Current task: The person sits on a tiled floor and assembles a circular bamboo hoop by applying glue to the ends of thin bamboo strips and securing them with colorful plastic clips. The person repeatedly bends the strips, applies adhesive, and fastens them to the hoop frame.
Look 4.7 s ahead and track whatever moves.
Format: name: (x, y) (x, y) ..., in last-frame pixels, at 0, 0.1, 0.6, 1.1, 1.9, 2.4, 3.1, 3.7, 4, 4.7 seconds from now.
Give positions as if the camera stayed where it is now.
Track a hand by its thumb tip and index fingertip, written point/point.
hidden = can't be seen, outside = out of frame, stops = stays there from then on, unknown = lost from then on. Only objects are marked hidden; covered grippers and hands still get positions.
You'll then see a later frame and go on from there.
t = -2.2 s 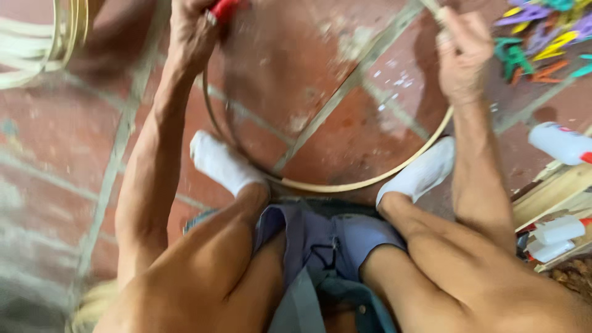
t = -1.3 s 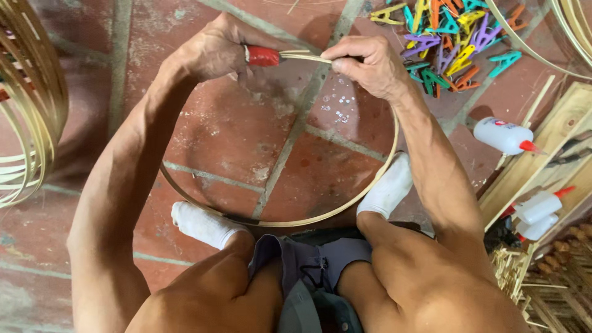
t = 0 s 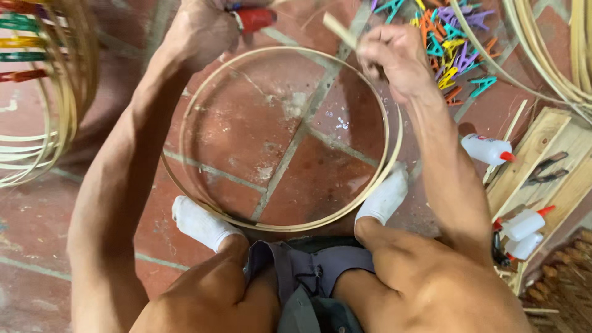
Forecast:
white glue bottle with red nozzle: (487, 150) (487, 150) (487, 150) (487, 150) (487, 150) (489, 139) (425, 223) (416, 266) (412, 271) (498, 139)
thin bamboo strip: (287, 228) (286, 241) outside outside (302, 147) (221, 153) (178, 163) (172, 158) (173, 158) (216, 153)
left hand: (262, 25)/(271, 23) (250, 35)/(262, 34) outside/(352, 315) outside (285, 265)/(287, 225) (285, 256)/(279, 217) (298, 273)/(283, 232) (302, 269)/(289, 225) (301, 267)/(290, 224) (294, 272)/(286, 224)
right hand: (358, 50)/(359, 56) (362, 75)/(360, 77) (447, 318)/(440, 316) outside (500, 161)/(501, 160) (474, 140)/(521, 124) (395, 264)/(394, 241) (419, 315)/(366, 261) (424, 309)/(366, 260) (476, 143)/(528, 117)

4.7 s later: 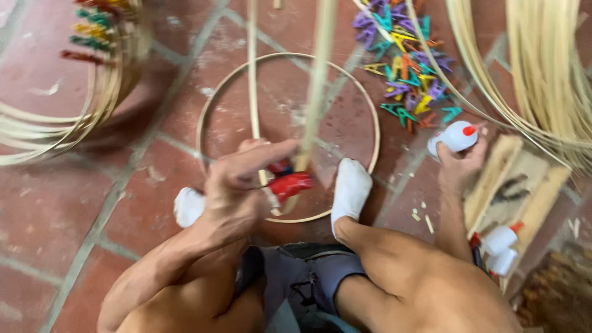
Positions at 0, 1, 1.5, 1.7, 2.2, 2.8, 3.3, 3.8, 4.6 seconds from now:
white glue bottle with red nozzle: (454, 139) (450, 163) stops
thin bamboo strip: (253, 79) (249, 79) (250, 85) (248, 81) (246, 85) (244, 89) (224, 96) (93, 87) hidden
green plastic clip: hidden (404, 119) (328, 180) (322, 178) (321, 165) (337, 208) (334, 223) (77, 165) (85, 69)
orange plastic clip: hidden hidden (413, 116) (413, 116) (413, 116) (503, 115) (315, 188) outside (62, 46)
left hand: (298, 187)/(296, 145) (295, 189)/(292, 150) (305, 206)/(308, 169) (302, 202)/(306, 166) (279, 188)/(280, 150) (305, 211)/(316, 194) (310, 226)/(315, 208) (60, 173)/(56, 130) (148, 29)/(151, 26)
right hand: (438, 142)/(475, 122) (399, 123)/(405, 114) (341, 184)/(332, 165) (341, 185)/(332, 161) (420, 129)/(425, 126) (510, 126)/(512, 96) (313, 214)/(277, 164) (400, 105)/(402, 80) (374, 135)/(372, 132)

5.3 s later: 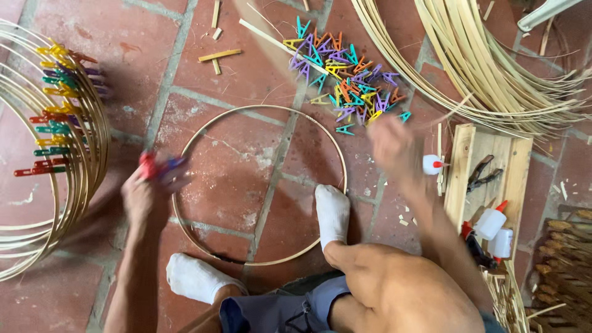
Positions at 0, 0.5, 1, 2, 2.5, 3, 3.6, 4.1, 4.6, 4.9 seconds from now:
thin bamboo strip: (319, 88) (347, 230) (305, 256) (291, 270) (290, 272) (277, 272) (267, 269) (260, 264) stops
bamboo hoop with black tape: (260, 185) (260, 185) (260, 185) (260, 185) (260, 185) (260, 185) (252, 187) stops
left hand: (156, 161)/(162, 149) (54, 177)/(75, 178) (25, 238)/(39, 227) unknown
right hand: (378, 130)/(373, 130) (474, 183)/(506, 178) (368, 138)/(364, 126) (330, 146)/(321, 137) (329, 147)/(316, 137) (317, 150)/(312, 143) (295, 136)/(286, 129) (291, 145)/(279, 139) (281, 139)/(282, 143) (284, 133)/(282, 134)

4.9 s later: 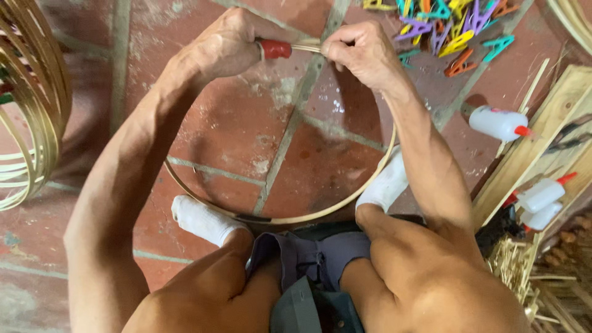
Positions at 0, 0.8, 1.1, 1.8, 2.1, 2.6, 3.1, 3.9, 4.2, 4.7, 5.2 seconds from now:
white glue bottle with red nozzle: (499, 123) (499, 123) (499, 123) (499, 123) (499, 123) (499, 123) (515, 112) (521, 290) outside outside hidden
thin bamboo strip: (282, 220) outside outside outside (259, 310) (229, 234) (221, 289) (199, 246) (171, 286) (170, 269) (176, 274)
bamboo hoop with black tape: (279, 131) (277, 197) stops
left hand: (274, 49)/(293, 33) outside outside outside outside outside/(303, 311) outside outside/(282, 319) outside outside outside
right hand: (329, 49)/(326, 51) outside outside outside outside (536, 202)/(534, 198) (485, 135)/(535, 134) (480, 276)/outside outside outside outside

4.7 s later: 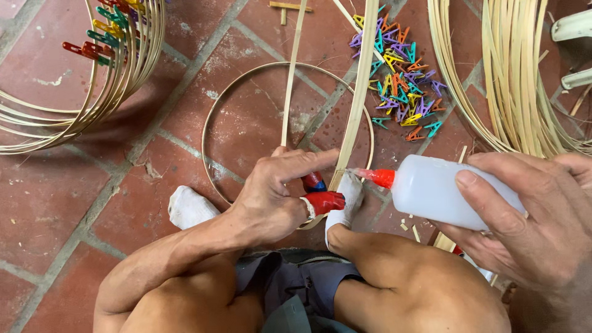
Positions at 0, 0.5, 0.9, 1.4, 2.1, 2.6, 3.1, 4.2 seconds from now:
white glue bottle with red nozzle: (449, 191) (456, 193) (476, 167) (435, 177) stops
thin bamboo strip: (290, 79) (294, 81) (309, 80) (332, 77) (306, 85) (311, 87) (319, 79) (306, 88)
green plastic clip: (380, 122) (380, 122) (380, 122) (380, 122) (384, 125) (364, 184) (364, 182) (347, 201)
orange plastic clip: hidden hidden hidden (414, 139) (414, 139) (414, 139) hidden (363, 162)
left hand: (312, 202)/(340, 155) (338, 208)/(349, 158) (335, 204)/(347, 157) (293, 185)/(301, 150) (297, 197)/(327, 162) (318, 206)/(345, 176) (321, 212)/(334, 176) (318, 211)/(329, 199)
right hand: (436, 215)/(462, 176) (446, 218)/(462, 175) (466, 186)/(499, 147) (412, 179)/(433, 176) (378, 132)/(387, 122) (364, 206)/(358, 184) (419, 122)/(416, 113) (376, 168)/(369, 148)

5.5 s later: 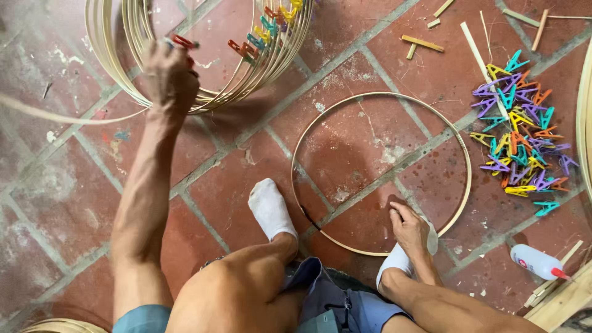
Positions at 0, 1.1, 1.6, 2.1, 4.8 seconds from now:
thin bamboo strip: hidden hidden outside (474, 179) (357, 258)
orange plastic clip: (184, 43) hidden (255, 30) (255, 30) hidden
left hand: (179, 53)/(190, 50) (239, 71)/(238, 63) (294, 92)/(297, 86) (410, 38)/(406, 57) (302, 117)/(303, 123)
right hand: (391, 212)/(392, 204) (582, 192)/(580, 190) outside outside (450, 165)/(449, 154)

